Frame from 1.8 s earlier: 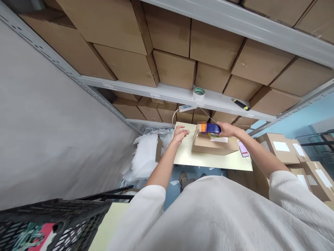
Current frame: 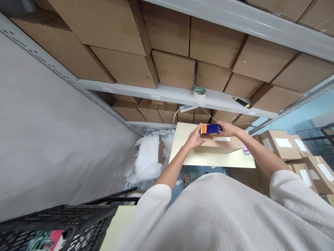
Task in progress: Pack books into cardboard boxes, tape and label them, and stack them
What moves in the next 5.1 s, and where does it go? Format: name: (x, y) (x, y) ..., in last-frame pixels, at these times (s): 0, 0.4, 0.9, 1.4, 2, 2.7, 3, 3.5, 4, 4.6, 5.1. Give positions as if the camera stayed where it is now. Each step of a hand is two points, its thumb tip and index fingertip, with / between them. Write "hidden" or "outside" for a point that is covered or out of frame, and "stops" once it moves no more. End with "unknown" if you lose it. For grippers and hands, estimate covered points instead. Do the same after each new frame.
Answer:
orange and blue tape dispenser: (211, 130) (214, 131) (248, 134) (255, 137) (243, 138) (241, 141) (252, 135) (243, 118) (219, 99) (219, 96) (219, 96)
left hand: (205, 140)/(203, 125) (204, 142)/(203, 125) (203, 140)/(202, 125) (202, 140)/(200, 126) (202, 140)/(201, 125) (209, 141)/(202, 124) (208, 141)/(201, 125) (210, 141)/(203, 126) (210, 143)/(204, 128) (208, 143)/(206, 130) (222, 146)/(227, 139)
right hand: (216, 135)/(216, 129) (220, 136)/(220, 129) (254, 138)/(254, 134) (259, 142)/(259, 137) (247, 141)/(246, 136) (246, 142)/(243, 138) (253, 138)/(255, 136) (248, 120)/(245, 122) (224, 103)/(223, 99) (226, 119)/(223, 112) (228, 137)/(228, 131)

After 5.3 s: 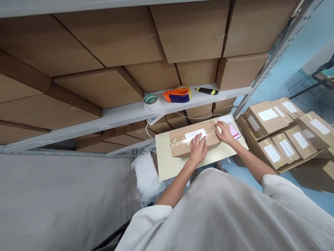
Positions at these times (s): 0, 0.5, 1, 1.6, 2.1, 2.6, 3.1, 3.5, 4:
left hand: (205, 145)/(207, 137) (227, 136)/(228, 129) (234, 129)/(234, 125) (230, 125)/(230, 122) (230, 118)/(229, 115) (228, 119)/(228, 115) (226, 119)/(226, 115) (222, 118)/(224, 113) (217, 115)/(216, 110)
right hand: (215, 130)/(213, 126) (233, 127)/(230, 125) (231, 123)/(229, 120) (232, 120)/(229, 119) (230, 116)/(231, 114) (229, 118)/(231, 116) (231, 117)/(230, 118) (233, 118)/(228, 118) (230, 121)/(228, 122)

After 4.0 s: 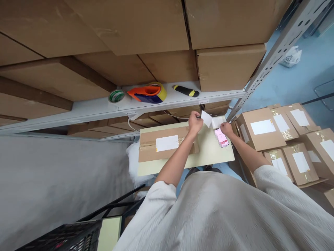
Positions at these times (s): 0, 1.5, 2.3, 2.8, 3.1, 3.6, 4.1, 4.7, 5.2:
cardboard box with white label: (168, 144) (168, 144) (168, 144) (168, 144) (168, 144) (168, 144) (168, 144) (169, 150) (176, 164)
white shipping label: (207, 119) (170, 140) (173, 141) (172, 142) (170, 142) (170, 143) (172, 143) (173, 144) (179, 157)
left hand: (200, 121)/(199, 115) (152, 145)/(151, 140) (158, 146)/(158, 140) (158, 147)/(160, 142) (157, 148)/(157, 141) (159, 154)/(167, 143) (162, 155)/(158, 141) (150, 157)/(145, 145) (154, 165)/(148, 153)
right hand: (221, 127)/(220, 128) (172, 144)/(176, 138) (179, 142)/(180, 132) (178, 143)/(178, 133) (177, 143)/(178, 133) (168, 154)/(171, 139) (175, 151)/(183, 136) (188, 144)/(198, 132) (199, 163)/(207, 150)

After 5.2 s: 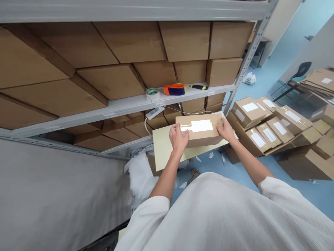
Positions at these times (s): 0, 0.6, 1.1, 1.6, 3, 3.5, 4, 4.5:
cardboard box with white label: (201, 129) (252, 145) (296, 140) (306, 116) (268, 93) (265, 92) (266, 93) (275, 89)
white shipping label: (201, 125) (255, 140) (299, 135) (311, 114) (269, 91) (267, 90) (268, 91) (270, 93)
left hand: (186, 131)/(180, 124) (238, 140)/(235, 130) (272, 133)/(275, 122) (285, 109)/(289, 100) (257, 87)/(258, 85) (251, 91)/(255, 87) (255, 88)/(254, 82) (254, 92)/(254, 83)
right hand: (217, 126)/(219, 118) (274, 147)/(277, 141) (325, 148)/(333, 146) outside (280, 102)/(282, 101) (277, 102)/(280, 100) (277, 100)/(286, 99) (279, 102)/(298, 98)

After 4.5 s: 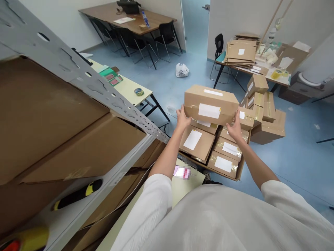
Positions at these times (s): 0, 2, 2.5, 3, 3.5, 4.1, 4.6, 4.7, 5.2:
cardboard box with white label: (211, 105) (202, 106) (203, 107) (206, 109) (205, 111) (209, 111) stops
left hand: (191, 118)/(184, 105) (198, 122)/(199, 116) (197, 118)/(192, 112) (198, 123)/(193, 116) (196, 127)/(194, 119) (200, 144)/(199, 134) (192, 164)/(188, 154) (189, 171)/(184, 160) (166, 241)/(155, 231)
right hand: (224, 122)/(239, 108) (213, 115)/(219, 108) (212, 116)/(215, 111) (214, 124)/(217, 116) (214, 129)/(216, 122) (216, 146)/(216, 138) (205, 155)/(202, 148) (203, 159)/(199, 153) (179, 207)/(172, 203)

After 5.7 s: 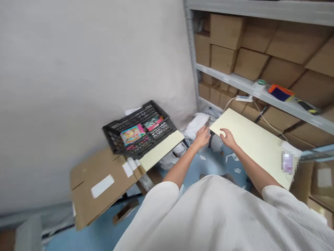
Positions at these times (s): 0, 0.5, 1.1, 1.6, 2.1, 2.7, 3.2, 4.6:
colorful blue children's book: (131, 135) (131, 135) (131, 135) (128, 137) (137, 133) (147, 108) (205, 116) (234, 126)
left hand: (209, 135)/(209, 127) (167, 143)/(164, 136) (142, 135)/(141, 130) (137, 140)/(134, 137) (141, 141)/(144, 135) (142, 116)/(145, 109) (198, 121)/(202, 118) (227, 125)/(231, 126)
right hand: (221, 134)/(218, 130) (177, 134)/(174, 131) (148, 125)/(145, 126) (144, 133)/(143, 133) (142, 135)/(144, 133) (154, 110)/(156, 109) (210, 121)/(210, 120) (228, 137)/(229, 134)

